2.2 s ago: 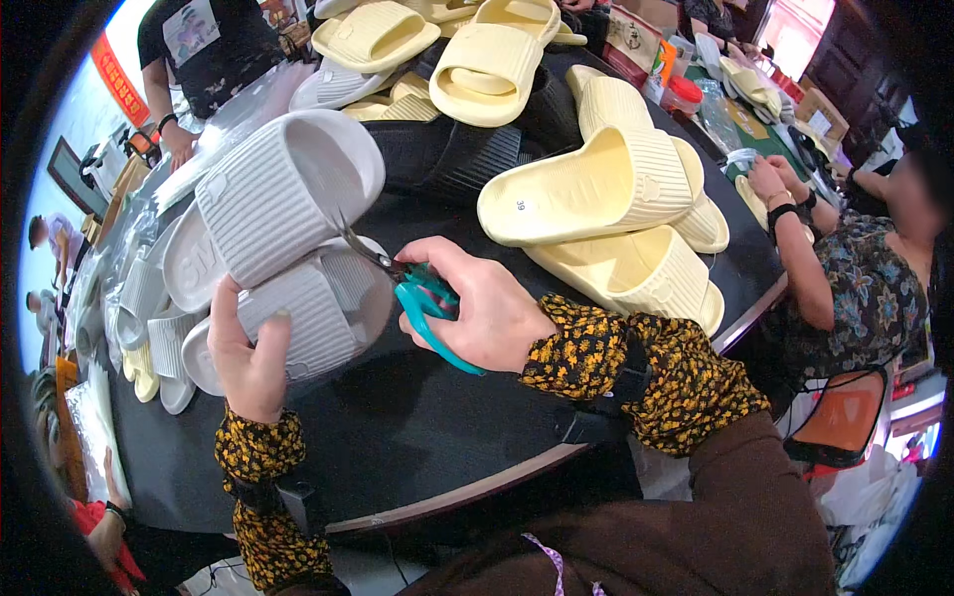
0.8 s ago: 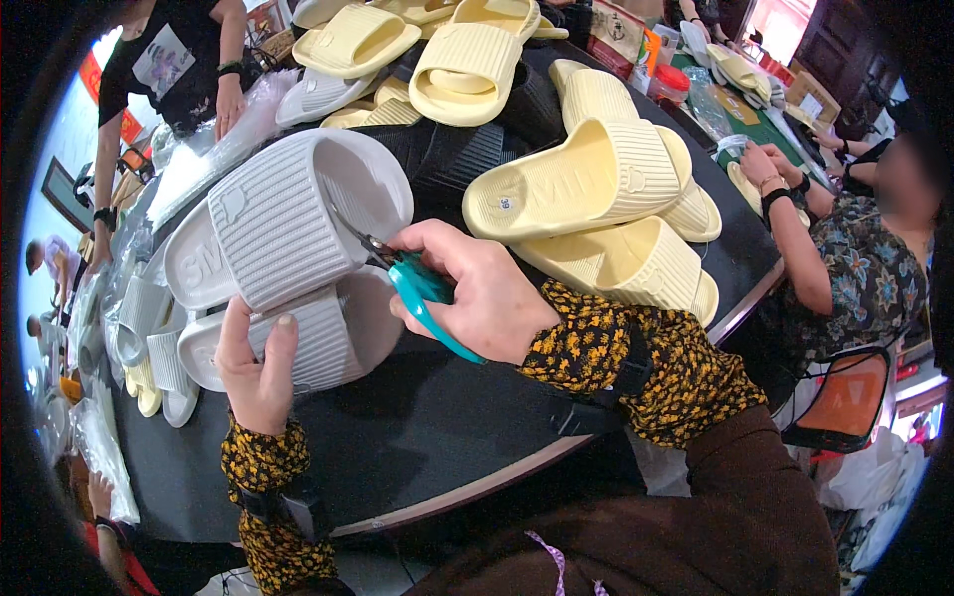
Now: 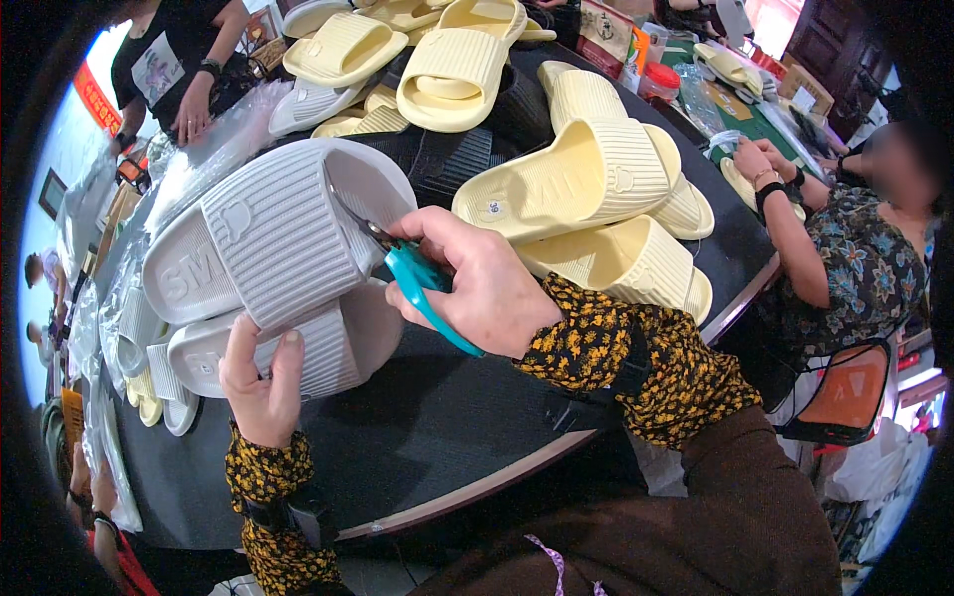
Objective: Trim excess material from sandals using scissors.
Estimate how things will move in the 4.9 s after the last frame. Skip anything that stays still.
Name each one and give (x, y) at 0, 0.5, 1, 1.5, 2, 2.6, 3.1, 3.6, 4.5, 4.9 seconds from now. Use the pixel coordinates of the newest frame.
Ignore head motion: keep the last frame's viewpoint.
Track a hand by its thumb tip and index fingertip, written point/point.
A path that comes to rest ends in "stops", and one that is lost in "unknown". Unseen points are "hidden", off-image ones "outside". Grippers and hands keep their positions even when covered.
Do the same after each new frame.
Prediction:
teal-handled scissors: (402, 264) (409, 259) (411, 258) (470, 189) (530, 132) (511, 151) (429, 237) (457, 180) (584, 128) (569, 145)
light gray ribbed sandal: (276, 235) (279, 235) (272, 232) (312, 243) (355, 189) (394, 280) (359, 341) (348, 300) (630, 137) (619, 148)
light gray ribbed sandal: (301, 346) (304, 346) (300, 347) (301, 367) (264, 399) (293, 420) (284, 415) (297, 394) (531, 218) (596, 198)
left hand: (286, 333)/(277, 303) (289, 334)/(279, 309) (280, 327)/(269, 299) (318, 339)/(318, 300) (304, 381)/(299, 357) (290, 447)/(306, 419) (284, 475)/(231, 385) (299, 448)/(242, 358) (544, 254)/(509, 205) (657, 444)/(625, 430)
right hand: (394, 297)/(394, 238) (393, 294)/(396, 234) (397, 284)/(398, 230) (427, 227)/(441, 168) (495, 155)/(505, 108) (495, 187)/(491, 142) (433, 276)/(417, 230) (433, 194)/(429, 182) (560, 133)/(562, 93) (545, 149)/(542, 112)

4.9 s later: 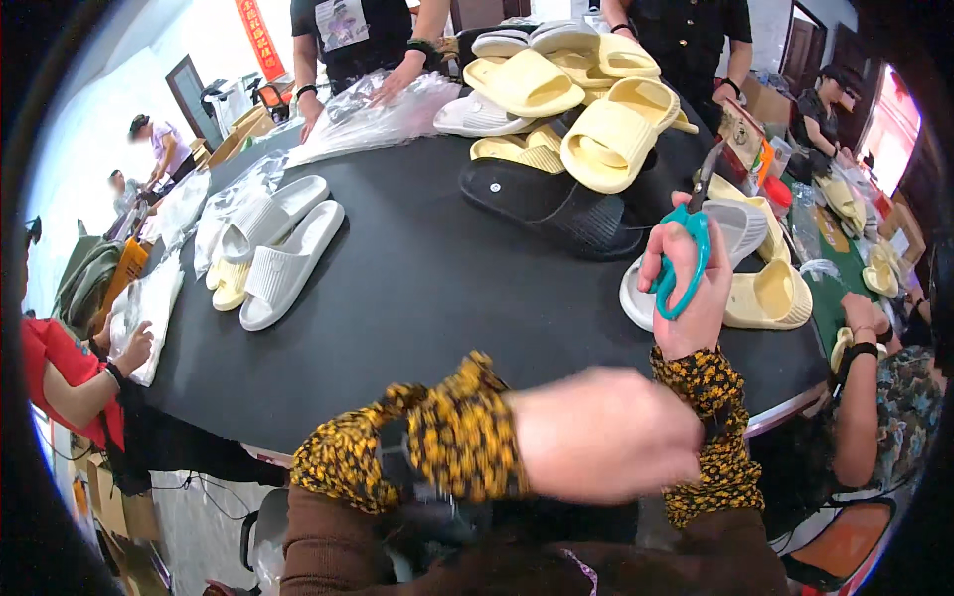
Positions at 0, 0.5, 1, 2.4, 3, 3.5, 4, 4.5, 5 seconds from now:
teal-handled scissors: (687, 228) (654, 236) (649, 243) (633, 248) (627, 256) (628, 251) (622, 253) (606, 260) (598, 259)
light gray ribbed sandal: hidden hidden hidden hidden hidden hidden (303, 205) (303, 205) (334, 209)
light gray ribbed sandal: hidden hidden hidden hidden hidden hidden (275, 194) (275, 194) (300, 203)
left hand: (678, 473)/(657, 457) outside outside outside outside (575, 578)/(596, 573) (597, 536)/(618, 550) (241, 216)/(229, 191) (330, 229)/(323, 210)
right hand: (670, 225)/(675, 197) (636, 240)/(640, 212) (626, 244)/(633, 216) (611, 255)/(618, 227) (604, 266)/(614, 231) (606, 264)/(615, 230) (598, 266)/(608, 233) (584, 270)/(592, 242) (577, 276)/(586, 244)

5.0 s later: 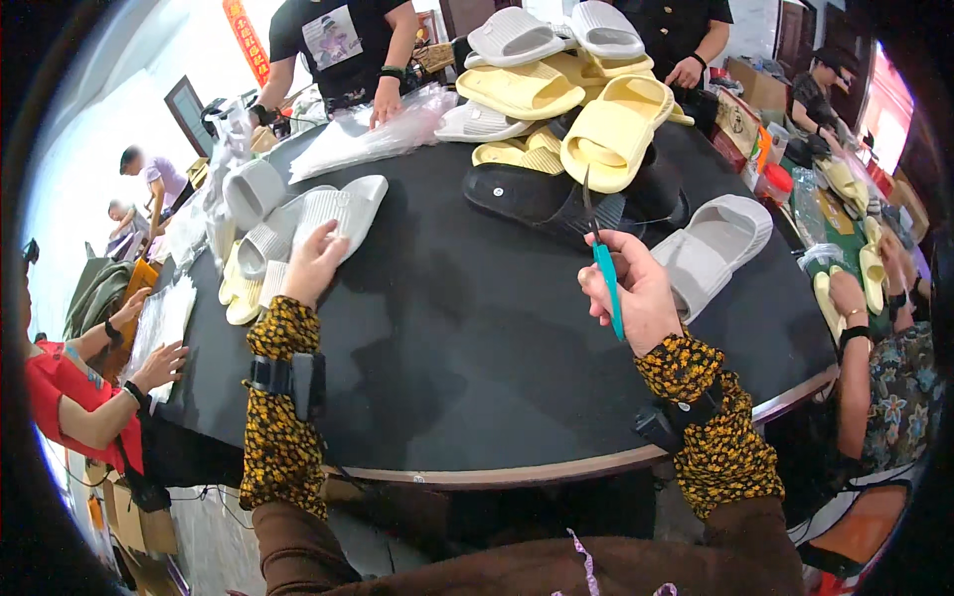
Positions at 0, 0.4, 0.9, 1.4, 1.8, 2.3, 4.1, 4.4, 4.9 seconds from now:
teal-handled scissors: (601, 256) (603, 258) (594, 256) (531, 211) (520, 263) (513, 288) (500, 323) (508, 311) (509, 313)
light gray ribbed sandal: (346, 221) (434, 246) (434, 246) (434, 246) (434, 246) (434, 246) (446, 275) (445, 274) (455, 285)
light gray ribbed sandal: (313, 216) (338, 233) (334, 240) (367, 257) (388, 262) (402, 281) (386, 206) (384, 206) (402, 208)
left hand: (343, 239)/(335, 221) (515, 327)/(526, 294) (329, 264)/(307, 217) (360, 276)/(330, 250) (364, 251)/(344, 226) (410, 232)/(406, 216) (378, 278)/(352, 247) (375, 283)/(350, 248) (388, 291)/(366, 250)
right hand: (581, 273)/(589, 242) (581, 275)/(592, 245) (576, 274)/(584, 250) (509, 237)/(511, 204) (505, 283)/(503, 254) (497, 310)/(501, 279) (503, 341)/(503, 309) (501, 332)/(506, 297) (500, 333)/(507, 299)

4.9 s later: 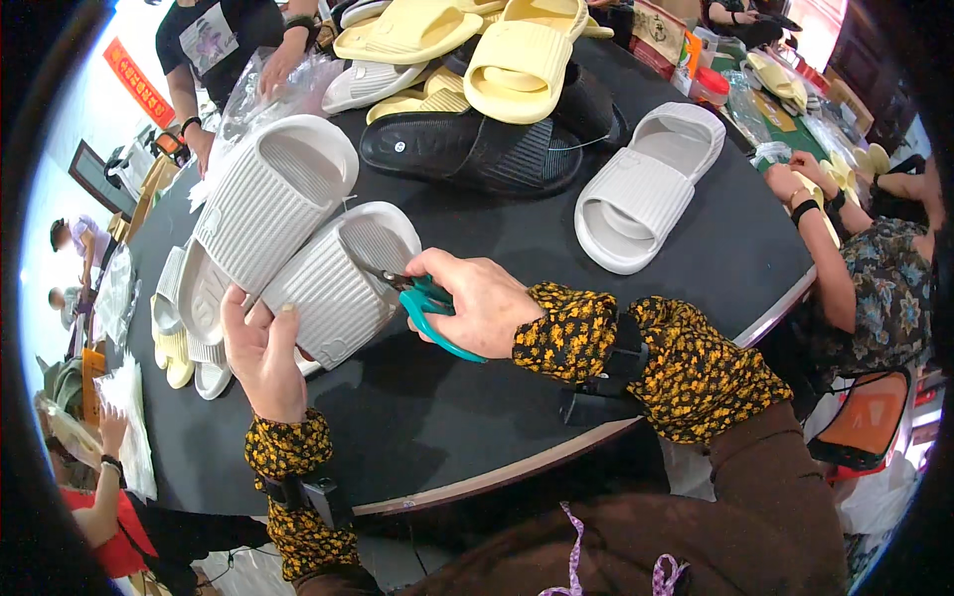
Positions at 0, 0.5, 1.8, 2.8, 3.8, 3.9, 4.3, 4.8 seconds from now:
teal-handled scissors: (417, 291) (419, 266) (418, 243) (419, 227) (462, 173) (469, 169) (490, 151) (472, 179)
light gray ribbed sandal: (334, 291) (338, 306) (343, 310) (346, 314) (371, 330) (380, 333) (357, 346) (388, 364)
light gray ribbed sandal: (261, 221) (284, 214) (295, 204) (293, 208) (328, 209) (335, 211) (369, 207) (350, 247)
left hand: (284, 309)/(252, 271) (295, 321)/(266, 274) (310, 331)/(275, 271) (314, 337)/(285, 277) (317, 342)/(300, 280) (323, 345)/(310, 280) (291, 354)/(268, 286) (324, 357)/(300, 292)
right hand: (412, 317)/(412, 275) (421, 293)/(422, 245) (414, 277)/(417, 219) (414, 266)/(421, 203) (432, 210)/(456, 153) (440, 202)/(464, 144) (459, 180)/(481, 134) (446, 209)/(460, 162)

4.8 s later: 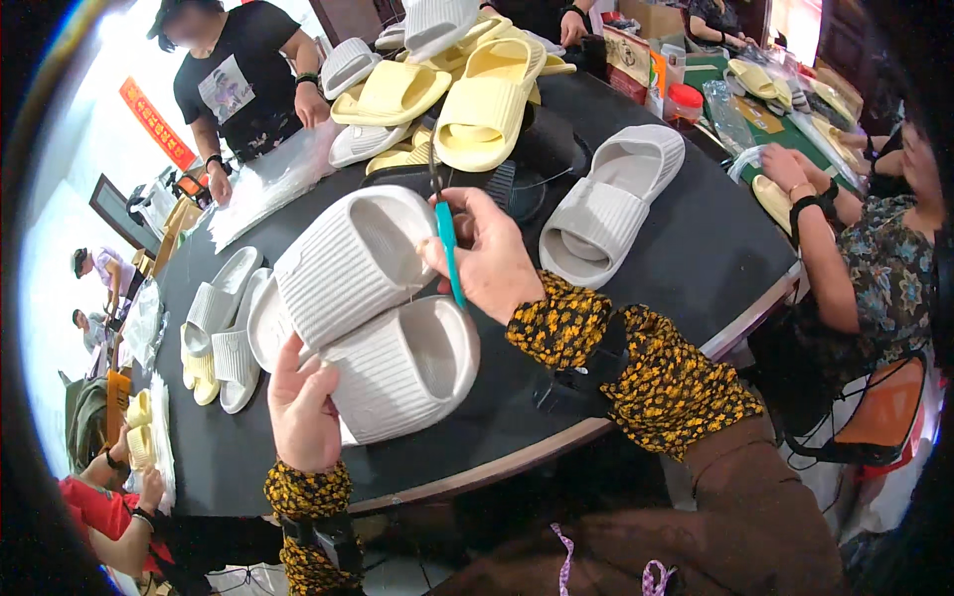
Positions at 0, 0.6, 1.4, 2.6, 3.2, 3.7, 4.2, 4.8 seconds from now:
teal-handled scissors: (444, 221) (485, 181) (446, 217) (569, 145) (324, 283) (320, 294) (373, 260) (388, 256)
light gray ribbed sandal: (379, 375) (332, 375) (394, 372) (547, 235) stops
light gray ribbed sandal: (337, 277) (336, 244) (354, 272) (527, 174) (519, 180) stops
light gray ribbed sandal: (237, 356) (237, 356) (237, 356) (237, 356) (237, 356) (236, 302) (319, 268) (319, 268)
light gray ribbed sandal: (218, 302) (218, 302) (218, 302) (218, 302) (218, 302) (207, 304) (320, 322) (312, 316)
left hand: (328, 370)/(310, 319) (284, 389)/(253, 335) (336, 364)/(329, 321) (506, 191)/(494, 172) (199, 352)/(194, 351) (235, 305)/(238, 293) (319, 295)/(316, 273) (357, 327)/(353, 313)
right hand: (422, 247)/(435, 207) (455, 198)/(474, 171) (427, 241)/(440, 200) (538, 154)/(541, 117) (322, 319)/(307, 271) (318, 328)/(317, 289) (363, 285)/(366, 267) (380, 281)/(381, 262)

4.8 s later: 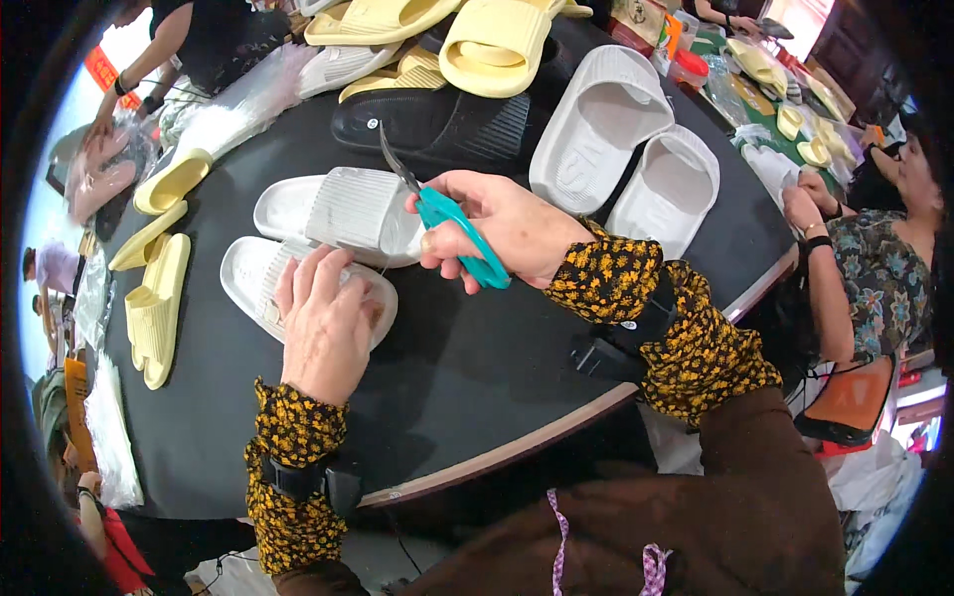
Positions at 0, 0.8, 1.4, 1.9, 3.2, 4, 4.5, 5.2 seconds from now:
teal-handled scissors: (432, 206) (426, 235) (430, 229) (414, 300) (409, 291) (424, 268) (421, 253) (424, 260)
thin plastic tag string: (383, 271) (335, 266) (297, 262) (277, 250) (276, 253) (257, 467) (266, 532) hidden
left hand: (369, 304)/(364, 284) (306, 267)/(310, 265) (286, 273)/(296, 266) (259, 268)/(268, 259) (255, 267)/(267, 264) (224, 386)/(229, 380) (271, 547)/(274, 544) (309, 557)/(294, 550)
right hand: (426, 242)/(414, 214) (432, 260)/(412, 260) (432, 247)/(411, 252) (424, 318)/(398, 328) (415, 307)/(392, 318) (425, 282)/(407, 293) (427, 267)/(407, 275) (424, 273)/(409, 280)

